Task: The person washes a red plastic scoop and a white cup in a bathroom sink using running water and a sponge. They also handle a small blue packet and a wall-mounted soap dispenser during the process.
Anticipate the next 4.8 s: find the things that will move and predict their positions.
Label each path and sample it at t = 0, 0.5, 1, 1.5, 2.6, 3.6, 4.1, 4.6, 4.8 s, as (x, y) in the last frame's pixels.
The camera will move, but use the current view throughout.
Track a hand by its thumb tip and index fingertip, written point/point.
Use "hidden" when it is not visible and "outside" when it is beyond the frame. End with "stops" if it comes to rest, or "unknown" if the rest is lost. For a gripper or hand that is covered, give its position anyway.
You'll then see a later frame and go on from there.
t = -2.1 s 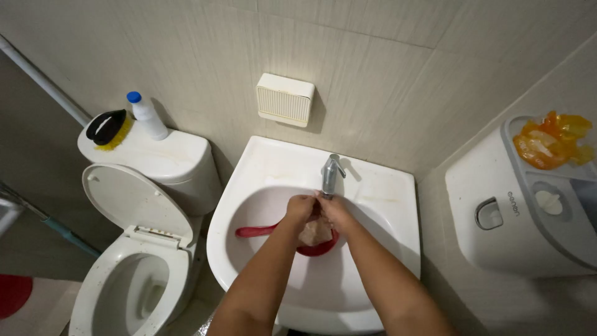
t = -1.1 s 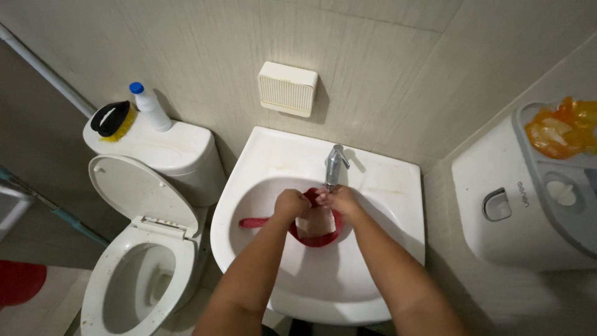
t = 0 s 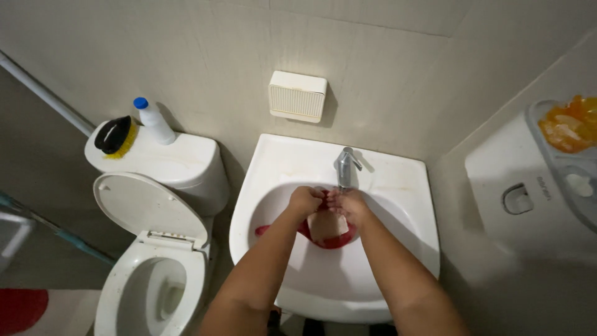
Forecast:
left hand: (320, 201)/(322, 197) (315, 200)/(316, 198) (318, 198)/(320, 195) (312, 203)/(312, 203) (318, 199)/(322, 202) (321, 196)/(325, 194) (313, 198)/(318, 204) (290, 216)/(292, 212) (281, 218)/(285, 213)
right hand: (335, 196)/(330, 194) (333, 192)/(329, 194) (322, 194)/(323, 194) (315, 187)/(313, 195) (325, 195)/(322, 193) (335, 201)/(331, 199) (328, 205)/(324, 200) (312, 196)/(304, 200) (311, 196)/(305, 196)

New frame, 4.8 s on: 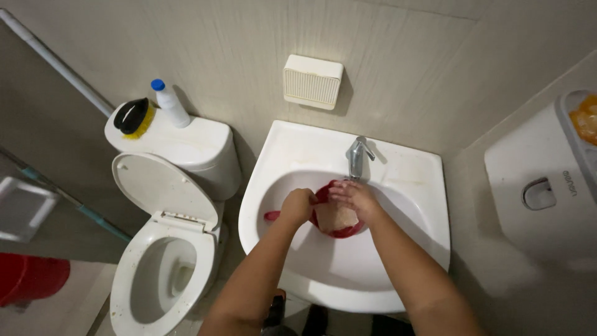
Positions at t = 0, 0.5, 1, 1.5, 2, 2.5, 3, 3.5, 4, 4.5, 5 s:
beige sponge: (336, 217) (329, 211) (323, 214) (336, 191) (329, 207) (333, 214) (341, 194) (328, 207) (330, 206) (341, 197) (332, 203)
left hand: (311, 205)/(314, 201) (298, 207)/(297, 202) (289, 208)/(292, 206) (290, 205)/(294, 204) (290, 205)/(295, 204) (289, 206)/(293, 204) (291, 206)/(294, 206) (291, 207)/(295, 203) (290, 206)/(296, 203) (292, 208)/(294, 206) (294, 208)/(300, 205)
right hand: (341, 184)/(335, 185) (337, 213)/(331, 201) (321, 215)/(322, 206) (340, 188)/(333, 187) (326, 217)/(321, 196) (327, 212)/(326, 210) (333, 185)/(336, 185) (325, 212)/(324, 193) (331, 206)/(326, 198) (331, 190)/(333, 184) (323, 190)/(330, 189)

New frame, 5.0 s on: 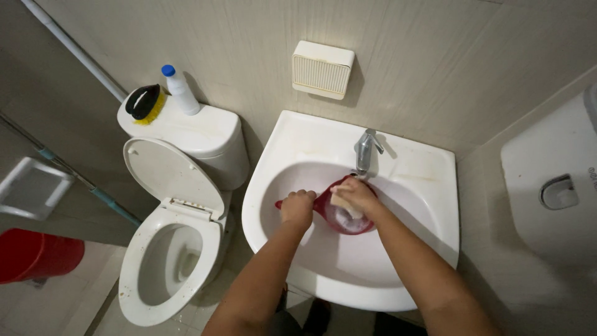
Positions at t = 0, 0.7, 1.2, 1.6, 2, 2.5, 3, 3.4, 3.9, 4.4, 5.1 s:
beige sponge: (343, 202) (345, 202) (346, 197) (349, 183) (344, 186) (344, 211) (349, 203) (342, 191) (349, 186) (344, 194) (346, 206)
left hand: (305, 205)/(311, 203) (310, 210)/(318, 204) (345, 204)/(340, 198) (352, 201)/(350, 195) (343, 200)/(342, 197) (336, 212)/(330, 196) (323, 212)/(325, 200) (343, 199)/(340, 189) (350, 200)/(348, 191) (340, 193)/(342, 184) (319, 174)/(325, 160)
right hand: (335, 189)/(342, 188) (339, 209)/(337, 204) (342, 181)/(342, 186) (342, 180)/(346, 183) (338, 184)/(344, 183) (337, 215)/(335, 203) (344, 204)/(343, 200) (334, 185)/(345, 190) (346, 183)/(350, 181) (339, 192)/(348, 194) (338, 158)/(337, 148)

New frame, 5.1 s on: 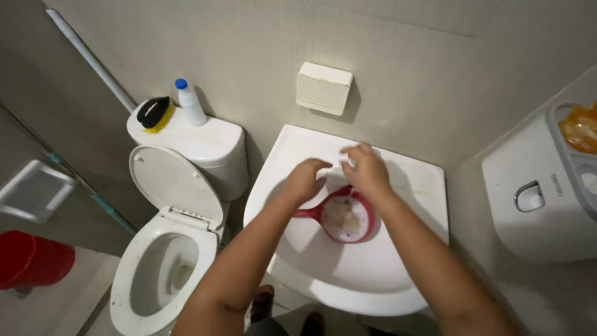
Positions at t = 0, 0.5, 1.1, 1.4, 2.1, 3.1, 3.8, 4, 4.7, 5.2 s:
cream ribbed soap box lid: (322, 94) (317, 87) (321, 86) (319, 94) (314, 111) (322, 90) (327, 90) stops
small blue packet: hidden hidden hidden (319, 75) (315, 89) (348, 114) (330, 134) (329, 161) (350, 227) (359, 228)
left hand: (324, 180)/(330, 166) (315, 127)/(318, 97) (313, 107)/(319, 68) (311, 103)/(315, 72) (295, 103)/(301, 98) (313, 113)/(314, 83) (316, 138)/(319, 117) (320, 166)/(320, 155) (347, 220)/(344, 220) (351, 232)/(352, 227)
right hand: (343, 165)/(342, 155) (327, 107)/(331, 70) (320, 106)/(325, 65) (319, 108)/(322, 71) (335, 93)/(340, 76) (376, 107)/(376, 105) (353, 134)/(355, 130) (355, 155)/(358, 151) (360, 219)/(359, 212) (370, 222)/(361, 220)

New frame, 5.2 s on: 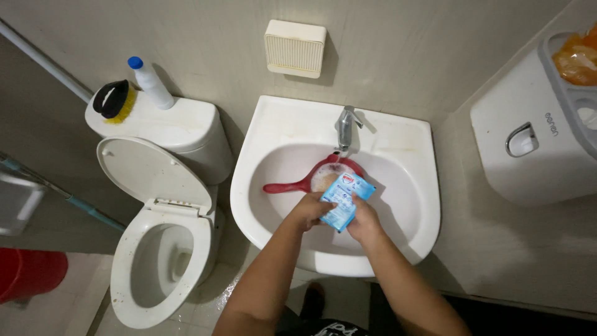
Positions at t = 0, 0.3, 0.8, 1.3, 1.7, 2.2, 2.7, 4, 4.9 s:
small blue packet: (344, 200) (343, 201) (331, 209) (340, 203) (337, 202) (337, 199) (340, 199) (343, 205) (348, 216)
left hand: (336, 205)/(337, 200) (332, 210)/(333, 203) (329, 207)/(326, 202) (339, 204)/(338, 201) (333, 197)/(330, 196) (336, 199)/(335, 198) (338, 195)/(339, 197) (340, 204)/(342, 205) (347, 211)/(346, 211)
right hand: (355, 192)/(347, 191) (341, 203)/(340, 196) (339, 199)/(333, 202) (351, 189)/(345, 199) (343, 199)/(338, 197) (345, 193)/(346, 200) (341, 197)/(338, 198) (346, 198)/(344, 198) (347, 198)/(350, 205)

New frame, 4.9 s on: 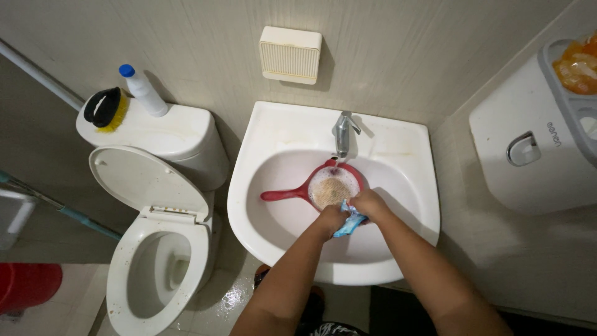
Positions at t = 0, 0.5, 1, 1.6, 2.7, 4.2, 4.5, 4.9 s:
small blue packet: (350, 219) (342, 206) (338, 195) (322, 196) (341, 222) (338, 230) stops
chrome faucet lever: (354, 124) (354, 124) (356, 124) (349, 117) (341, 126) stops
left hand: (349, 214)/(348, 214) (342, 206)/(343, 206) (332, 194)/(329, 197) (319, 199)/(312, 205) (342, 217)/(343, 218) (335, 220)/(334, 217) (337, 220)/(336, 219) (347, 226)/(344, 228)
right hand: (348, 201)/(352, 207) (353, 204)/(348, 206) (363, 135)/(364, 128) (348, 125)/(353, 126) (341, 207)/(340, 210) (334, 206)/(332, 203) (335, 201)/(335, 203) (342, 206)/(341, 207)

